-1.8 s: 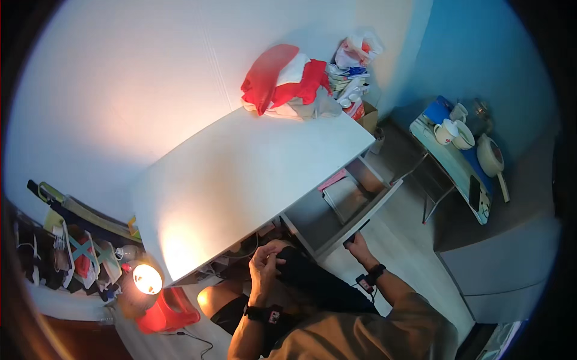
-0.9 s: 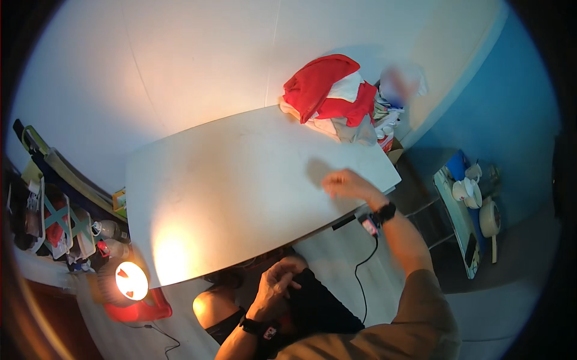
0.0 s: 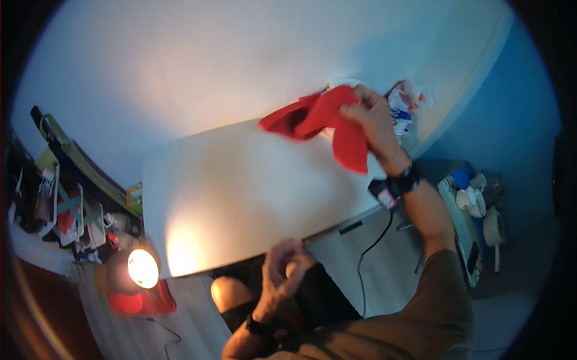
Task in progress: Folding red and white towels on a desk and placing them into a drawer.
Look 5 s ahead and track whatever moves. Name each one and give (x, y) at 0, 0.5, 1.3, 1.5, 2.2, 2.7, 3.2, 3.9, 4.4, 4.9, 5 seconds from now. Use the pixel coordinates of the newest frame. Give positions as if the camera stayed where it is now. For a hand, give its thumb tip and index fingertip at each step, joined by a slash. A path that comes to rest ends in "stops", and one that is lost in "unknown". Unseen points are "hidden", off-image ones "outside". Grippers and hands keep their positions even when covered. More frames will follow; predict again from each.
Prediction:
red towel with gold lettering: (323, 117) (282, 318) (275, 320) (280, 305) (269, 204) (264, 195) (252, 201) (250, 198) (249, 200) (257, 196) (255, 196)
left hand: (304, 265)/(296, 242) (297, 312)/(286, 286) (117, 330)/(114, 322) (111, 315)/(111, 308) (140, 176)/(138, 176) (155, 180)/(143, 168) (189, 221)/(168, 208) (173, 245)/(161, 230) (173, 242)/(159, 225) (180, 208)/(162, 195) (185, 195)/(171, 181)
right hand: (344, 112)/(357, 113) (271, 286)/(276, 296) (426, 186)/(424, 180) (424, 188)/(420, 185) (341, 141)/(342, 143) (326, 144)/(329, 130) (330, 182)/(330, 166) (332, 177)/(331, 161) (335, 176)/(334, 160) (329, 165)/(327, 149) (322, 157)/(321, 141)

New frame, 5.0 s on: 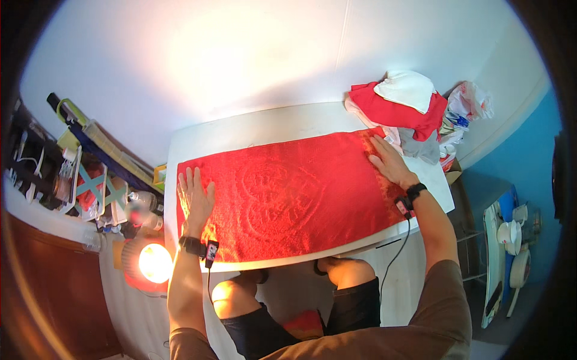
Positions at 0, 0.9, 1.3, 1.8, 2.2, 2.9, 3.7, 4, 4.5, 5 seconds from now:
red towel with gold lettering: (288, 196) (291, 198) (295, 197) (300, 197) (297, 193) (280, 202) (259, 203) (242, 210) (246, 210) (271, 214)
left hand: (211, 185)/(196, 168) (206, 184)/(192, 167) (214, 190)/(198, 175) (233, 218)/(219, 197) (271, 235)/(257, 203) (339, 214)/(342, 204) (328, 235)/(325, 233) (264, 243)/(262, 238) (222, 253)/(215, 249) (245, 257)/(240, 252)
right hand: (371, 158)/(372, 139) (369, 157)/(374, 141) (376, 180)/(378, 161) (393, 194)/(401, 175) (398, 198)/(402, 188) (350, 201)/(339, 192) (312, 134)/(315, 130) (255, 141)/(262, 139) (235, 165)/(233, 159) (280, 169)/(275, 161)

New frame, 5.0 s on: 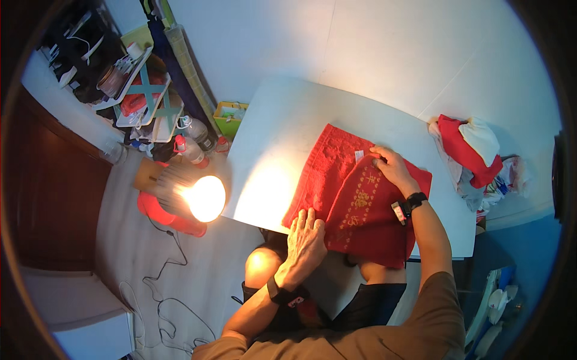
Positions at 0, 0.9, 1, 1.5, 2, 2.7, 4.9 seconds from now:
red towel with gold lettering: (358, 198) (356, 198) (357, 199) (367, 210) (403, 273) (402, 261) (373, 187)
left hand: (319, 231)/(315, 224) (299, 225)/(294, 218) (300, 222)/(293, 211) (301, 223)/(294, 222) (332, 276)/(332, 277) (358, 197)/(364, 191) (359, 194)/(362, 169)
right hand: (375, 159)/(373, 150) (343, 136)/(341, 125) (345, 138)/(343, 126) (388, 149)/(386, 144) (471, 252)/(476, 252) (470, 210)/(476, 204) (379, 201)/(385, 179)

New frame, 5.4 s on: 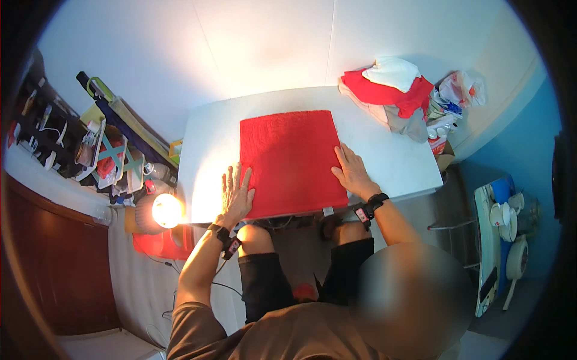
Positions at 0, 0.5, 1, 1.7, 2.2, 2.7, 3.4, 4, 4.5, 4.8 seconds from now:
red towel with gold lettering: (291, 164) (290, 165) (292, 179) (295, 216) (291, 178) (289, 168) stops
left hand: (253, 192)/(247, 170) (249, 218)/(257, 197) (249, 227)/(253, 215) (232, 169)/(231, 169) (248, 138)/(243, 142) (236, 126)/(231, 122) (270, 145)/(261, 128) (274, 174)/(267, 154) (273, 204)/(268, 180) (254, 211)/(249, 189)
right hand: (333, 171)/(336, 150) (340, 207)/(325, 186) (342, 217)/(333, 206) (353, 160)/(353, 158) (326, 132)/(329, 135) (324, 115)/(327, 114) (295, 138)/(296, 122) (291, 175)/(288, 155) (305, 191)/(305, 170) (332, 191)/(333, 172)

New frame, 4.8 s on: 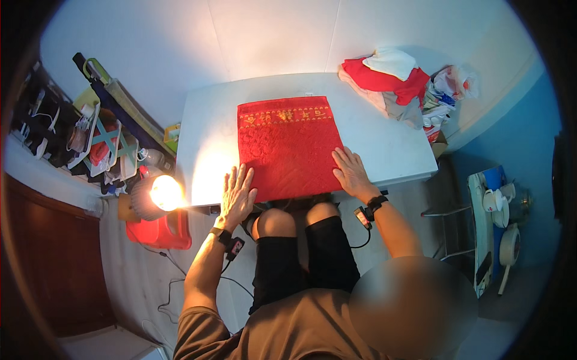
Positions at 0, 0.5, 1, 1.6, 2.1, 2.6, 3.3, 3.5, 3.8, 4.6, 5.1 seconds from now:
red towel with gold lettering: (289, 147) (290, 148) (298, 187) (298, 182) (287, 149) (286, 140) (286, 140) (286, 140) (286, 140) (288, 146) (289, 157)
left hand: (256, 192)/(251, 170) (250, 205)/(253, 185) (239, 216)/(241, 209) (220, 137)/(224, 144) (241, 106)/(237, 112) (264, 134)/(259, 113) (264, 155)/(256, 135) (266, 134)/(258, 116) (242, 124)/(242, 108) (237, 112)/(239, 109) (242, 170)/(244, 161)
right hand: (333, 173)/(334, 154) (346, 190)/(335, 172) (368, 210)/(365, 204) (361, 137)/(357, 138) (324, 102)/(327, 105) (306, 157)/(299, 134) (311, 137)/(312, 118) (292, 132)/(290, 114) (328, 112)/(326, 98) (331, 111)/(329, 106) (338, 154)/(334, 148)

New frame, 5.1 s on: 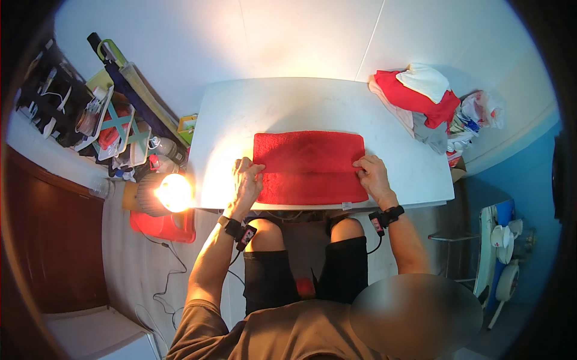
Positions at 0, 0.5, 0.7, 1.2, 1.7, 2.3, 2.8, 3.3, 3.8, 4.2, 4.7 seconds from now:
red towel with gold lettering: (309, 168) (309, 178) (310, 178) (310, 177) (310, 177) (311, 177) (289, 175) (287, 167) (285, 167) (283, 171) (283, 174)
left hand: (258, 177)/(261, 167) (258, 207)/(261, 199) (257, 210)/(260, 201) (295, 175)/(289, 150) (291, 175)/(283, 150) (320, 186)/(311, 159) (309, 186)/(303, 161) (266, 186)/(268, 174) (261, 170)/(261, 175) (263, 172)/(257, 171) (260, 176)/(254, 168)
right hand: (360, 171)/(356, 165) (364, 199)/(360, 194) (364, 202)/(358, 196) (309, 172)/(312, 151) (356, 176)/(367, 158) (353, 177)/(353, 170) (300, 174)/(304, 168) (270, 178)/(274, 164) (261, 195)/(257, 176) (274, 179)/(269, 159) (270, 174)/(268, 151)

